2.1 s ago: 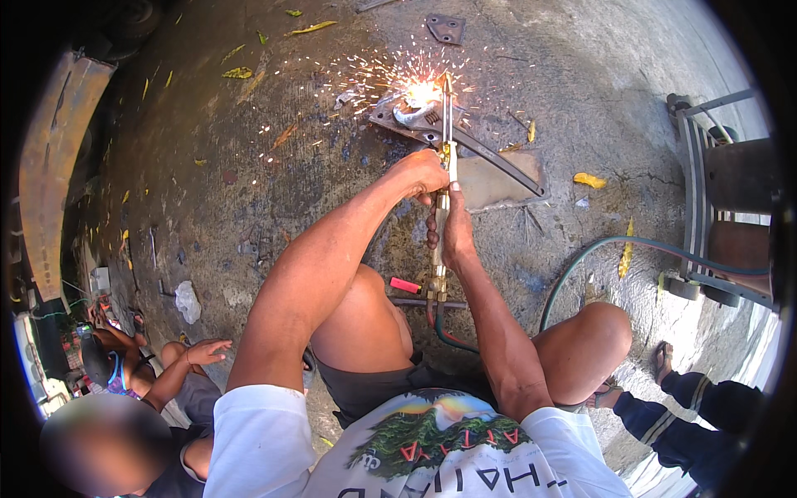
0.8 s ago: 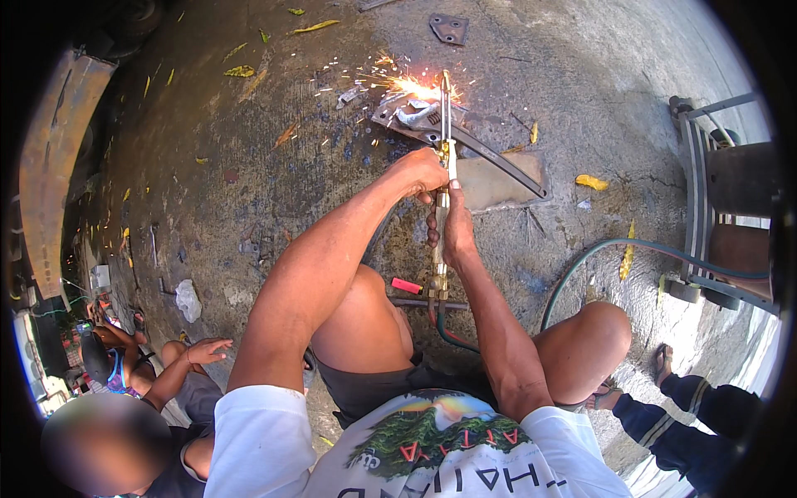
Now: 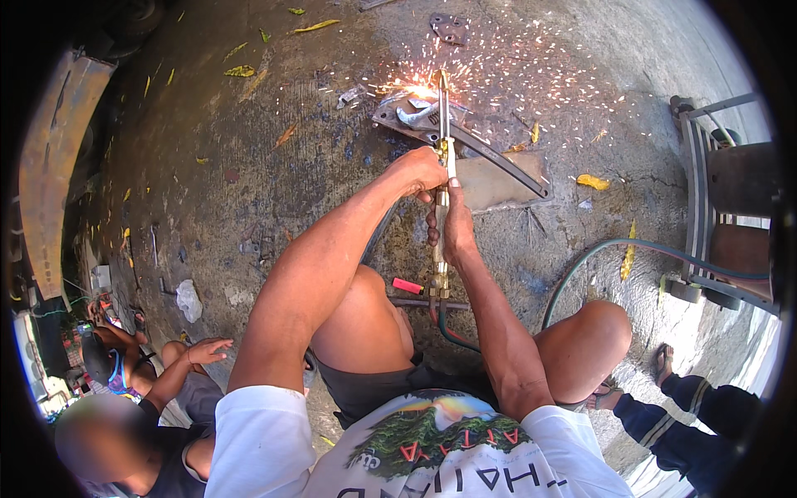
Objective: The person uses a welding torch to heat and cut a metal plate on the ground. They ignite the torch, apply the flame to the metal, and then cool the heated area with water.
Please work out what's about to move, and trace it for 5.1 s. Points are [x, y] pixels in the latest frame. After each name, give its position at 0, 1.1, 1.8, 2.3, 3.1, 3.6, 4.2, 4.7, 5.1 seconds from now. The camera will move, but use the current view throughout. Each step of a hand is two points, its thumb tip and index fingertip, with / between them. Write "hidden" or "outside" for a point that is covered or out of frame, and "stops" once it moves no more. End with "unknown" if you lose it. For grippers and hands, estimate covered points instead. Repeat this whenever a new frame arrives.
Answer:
brass gas cutting torch: [446, 179] [443, 178] [443, 177] [441, 176] [441, 177] [441, 175] [552, 181] [624, 240] [654, 254]
left hand: [447, 178]/[441, 181] [444, 178]/[438, 180] [441, 177]/[436, 180] [440, 175]/[436, 178] [439, 177]/[436, 177] [442, 175]/[436, 176] [487, 223]/[481, 223] [554, 328]/[533, 334] [564, 386]/[536, 389]
right hand: [456, 180]/[433, 206] [455, 179]/[433, 205] [454, 177]/[432, 207] [451, 177]/[429, 207] [451, 176]/[430, 205] [453, 174]/[428, 202] [570, 178]/[532, 192] [635, 266]/[595, 274] [668, 283]/[624, 297]

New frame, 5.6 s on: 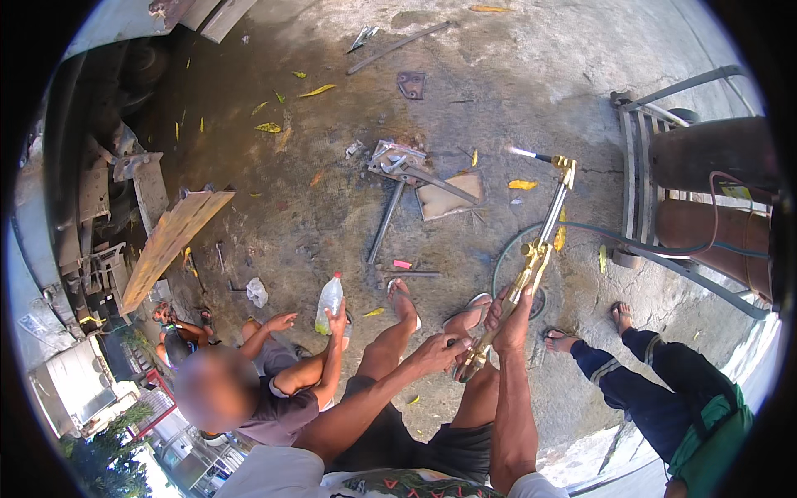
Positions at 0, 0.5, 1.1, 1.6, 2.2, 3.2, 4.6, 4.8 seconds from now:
brass gas cutting torch: [533, 264] [507, 307] [510, 338] [508, 386] [423, 375] [509, 410] [549, 417] [553, 415]
left hand: [471, 341]/[467, 350] [449, 383]/[446, 389] [450, 402]/[450, 393] [512, 352]/[495, 327] [392, 350]/[383, 334] [411, 441]/[402, 437] [440, 453]/[442, 458] [448, 454]/[448, 459]
right hand: [531, 285]/[502, 294] [506, 325]/[482, 335] [506, 344]/[489, 353] [492, 410]/[466, 411] [405, 410]/[417, 409] [506, 435]/[519, 430] [545, 435]/[556, 431] [550, 434]/[560, 430]

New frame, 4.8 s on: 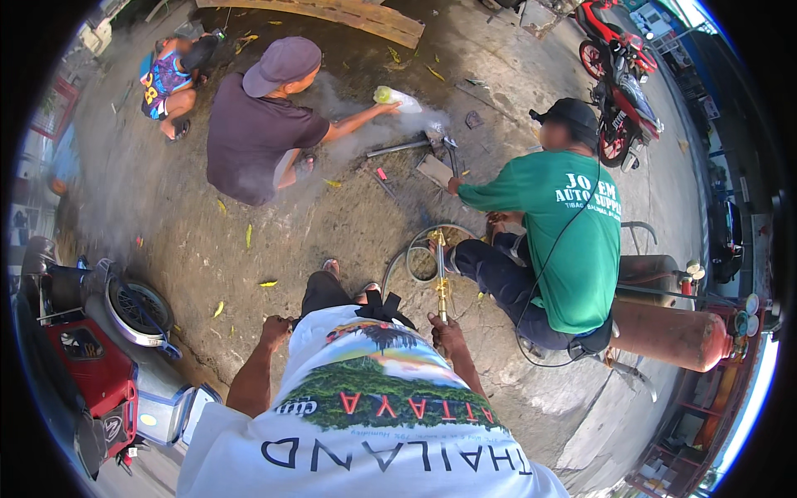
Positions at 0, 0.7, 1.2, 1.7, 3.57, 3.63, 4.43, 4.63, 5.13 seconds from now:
brass gas cutting torch: [442, 294] [435, 296] [429, 297] [409, 299] [374, 275] [372, 273] [375, 303] [373, 305] [363, 313]
left hand: [293, 318]/[287, 326] [287, 322]/[285, 331] [288, 323]/[285, 333] [281, 304]/[274, 316] [345, 288]/[337, 288] [343, 290]/[335, 292] [327, 332]/[329, 327] [324, 339]/[327, 335] [317, 349]/[317, 346]
right hand: [429, 315]/[435, 322] [422, 313]/[425, 321] [418, 315]/[419, 319] [397, 315]/[404, 316] [389, 298]/[397, 295] [390, 299]/[399, 297] [375, 325]/[384, 310] [372, 325]/[383, 314] [359, 335]/[380, 337]

